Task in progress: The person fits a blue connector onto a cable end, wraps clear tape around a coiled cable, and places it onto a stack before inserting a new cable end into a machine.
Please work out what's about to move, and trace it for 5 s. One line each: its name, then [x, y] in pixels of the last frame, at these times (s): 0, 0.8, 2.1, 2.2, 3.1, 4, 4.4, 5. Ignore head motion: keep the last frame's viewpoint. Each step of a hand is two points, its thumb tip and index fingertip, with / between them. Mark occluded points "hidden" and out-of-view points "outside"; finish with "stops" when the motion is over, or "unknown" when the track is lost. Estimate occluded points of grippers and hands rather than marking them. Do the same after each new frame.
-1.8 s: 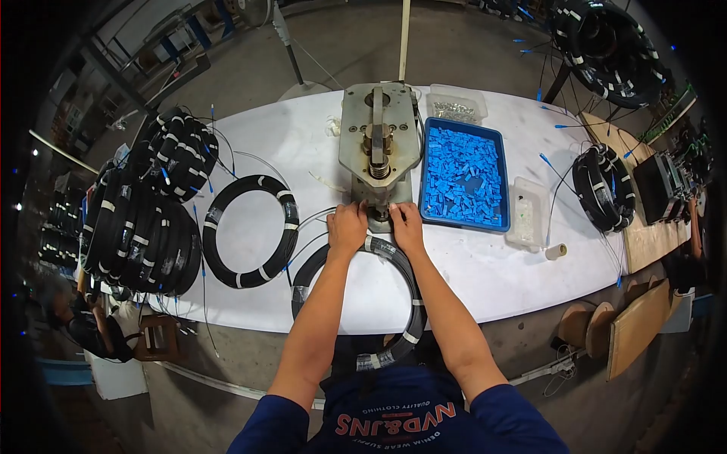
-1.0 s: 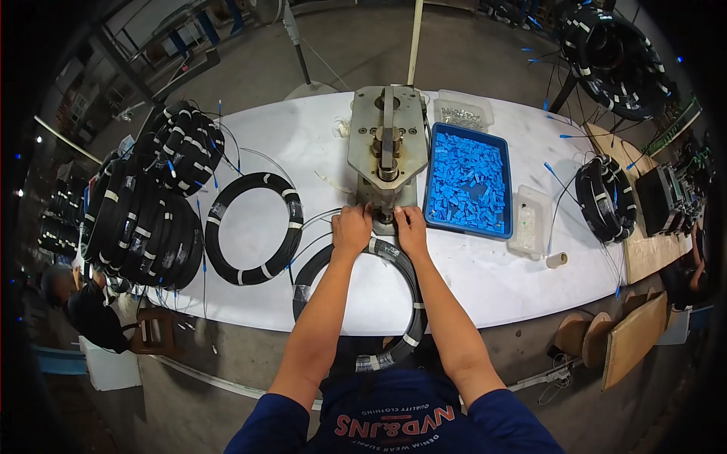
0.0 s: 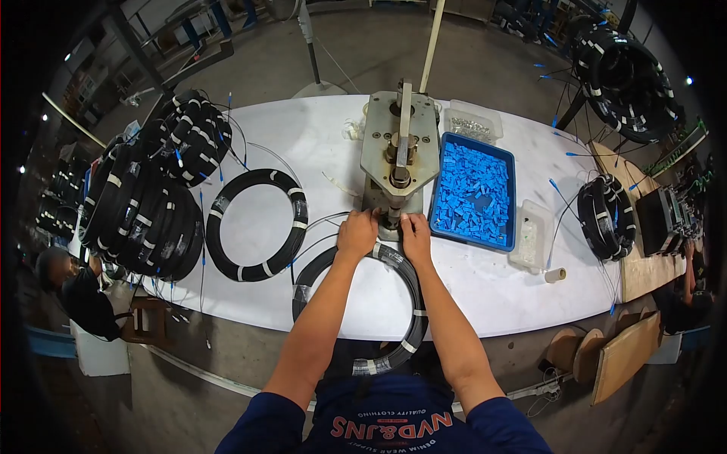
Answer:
coiled black cable with connector ends: [386, 255] [387, 255] [387, 256] [387, 256] [387, 255] [387, 262] [380, 271] [446, 270]
right hand: [402, 216]/[402, 220] [402, 216]/[401, 219] [402, 217]/[401, 219] [402, 216]/[401, 218] [403, 216]/[402, 219] [408, 235]/[408, 240] [403, 256]/[404, 255] [475, 254]/[472, 254]

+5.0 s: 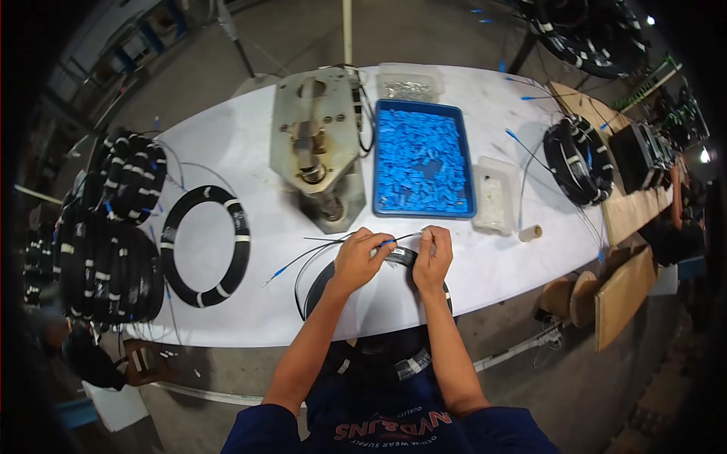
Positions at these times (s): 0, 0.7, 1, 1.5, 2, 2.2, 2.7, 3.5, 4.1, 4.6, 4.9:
coiled black cable with connector ends: [398, 255] [408, 248] [403, 244] [403, 244] [404, 247] [403, 248] [399, 263] [373, 273] [341, 291] [319, 304] [316, 304]
small blue connector housing: hidden hidden hidden hidden [415, 206] [418, 208] [406, 233] [387, 240] [365, 305] [349, 321] [350, 322]
left hand: [393, 246]/[391, 240] [407, 222]/[409, 217] [393, 207]/[396, 205] [394, 204]/[396, 200] [394, 205]/[396, 202] [394, 211]/[399, 208] [390, 233]/[393, 229] [355, 254]/[358, 247] [346, 297]/[351, 294] [332, 310]/[339, 306] [332, 310]/[337, 306]
right hand: [428, 232]/[425, 233] [424, 219]/[420, 221] [415, 217]/[412, 216] [407, 203]/[407, 192] [404, 204]/[408, 195] [420, 201]/[425, 198] [412, 229]/[411, 227] [386, 245]/[384, 233] [358, 312]/[360, 295] [343, 327]/[347, 308] [347, 329]/[358, 302]

